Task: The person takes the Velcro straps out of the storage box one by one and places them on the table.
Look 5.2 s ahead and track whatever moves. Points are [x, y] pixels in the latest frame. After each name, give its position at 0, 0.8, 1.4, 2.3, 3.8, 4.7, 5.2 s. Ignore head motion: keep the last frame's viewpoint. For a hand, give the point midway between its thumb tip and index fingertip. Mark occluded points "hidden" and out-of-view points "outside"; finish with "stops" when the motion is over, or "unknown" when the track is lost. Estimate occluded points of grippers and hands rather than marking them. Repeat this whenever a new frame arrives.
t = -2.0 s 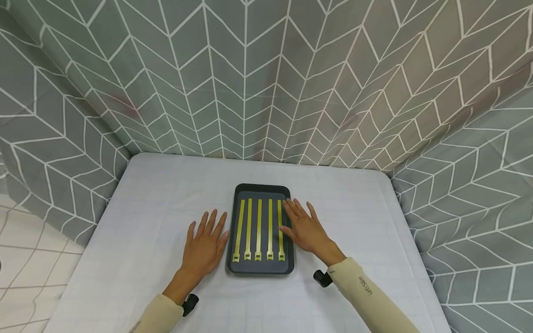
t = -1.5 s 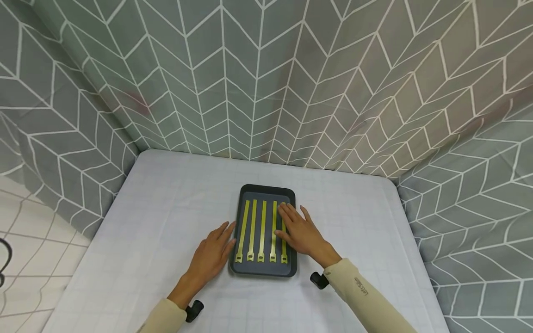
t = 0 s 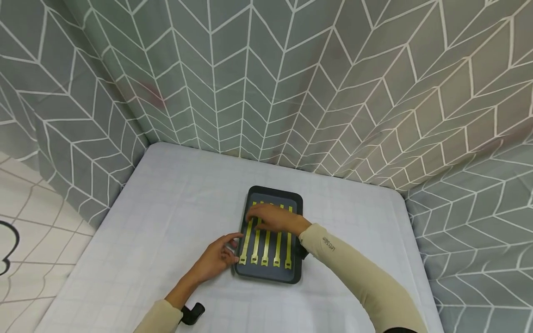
yellow Velcro strap: [248, 233] [248, 235] [250, 233] [250, 230] [311, 218] [345, 232] [358, 239]
right hand: [248, 228] [246, 236] [246, 235] [249, 228] [303, 215] [335, 229] [347, 236]

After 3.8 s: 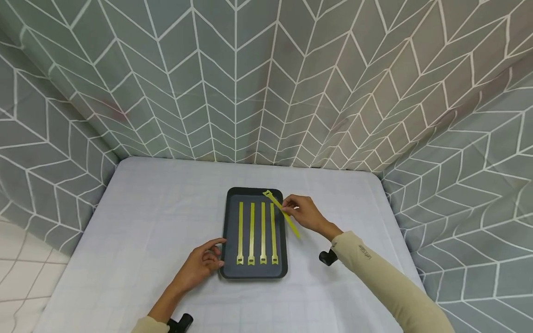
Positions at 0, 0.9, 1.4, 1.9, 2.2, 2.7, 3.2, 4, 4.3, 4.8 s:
yellow Velcro strap: [282, 212] [318, 221] [331, 225] [335, 231] [337, 231] [338, 232] [337, 233] [323, 231] stops
right hand: [281, 210] [314, 219] [328, 224] [333, 229] [333, 230] [334, 230] [334, 232] [322, 221] [311, 217] [293, 215]

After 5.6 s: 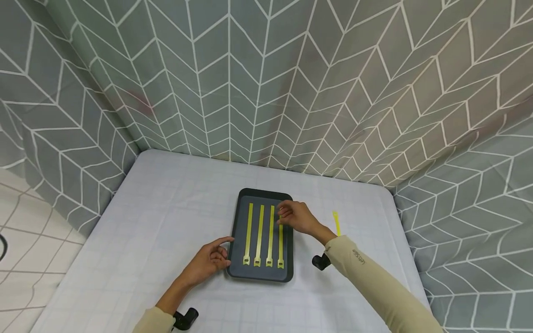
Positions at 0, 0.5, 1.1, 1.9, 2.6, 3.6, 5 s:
yellow Velcro strap: [249, 234] [249, 234] [249, 234] [248, 234] [246, 234] [248, 226] [281, 211]
right hand: [276, 217] [265, 218] [250, 227] [243, 235] [241, 234] [244, 225] [278, 212]

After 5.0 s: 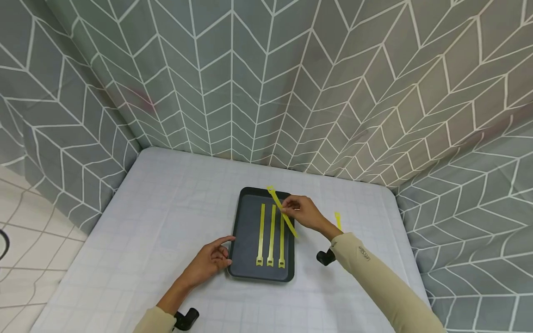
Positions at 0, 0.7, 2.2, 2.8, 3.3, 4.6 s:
yellow Velcro strap: [282, 211] [306, 221] [327, 237] [327, 238] [327, 239] [322, 231]
right hand: [280, 211] [304, 220] [327, 237] [328, 240] [328, 240] [308, 218]

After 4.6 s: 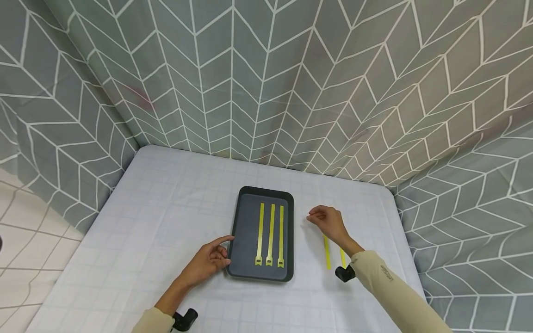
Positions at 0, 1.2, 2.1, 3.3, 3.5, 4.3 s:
yellow Velcro strap: [261, 234] [261, 234] [259, 234] [251, 233] [254, 225] [291, 219]
right hand: [308, 218] [266, 228] [255, 236] [248, 233] [249, 228] [286, 218]

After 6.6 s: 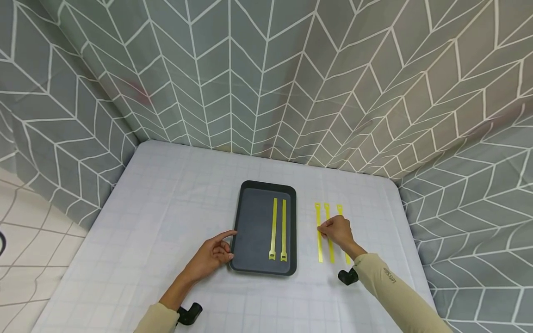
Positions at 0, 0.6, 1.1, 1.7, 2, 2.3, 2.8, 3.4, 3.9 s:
right hand: [320, 232] [320, 233] [319, 229] [305, 217] [294, 215] [279, 222] [270, 229] [269, 233] [268, 235]

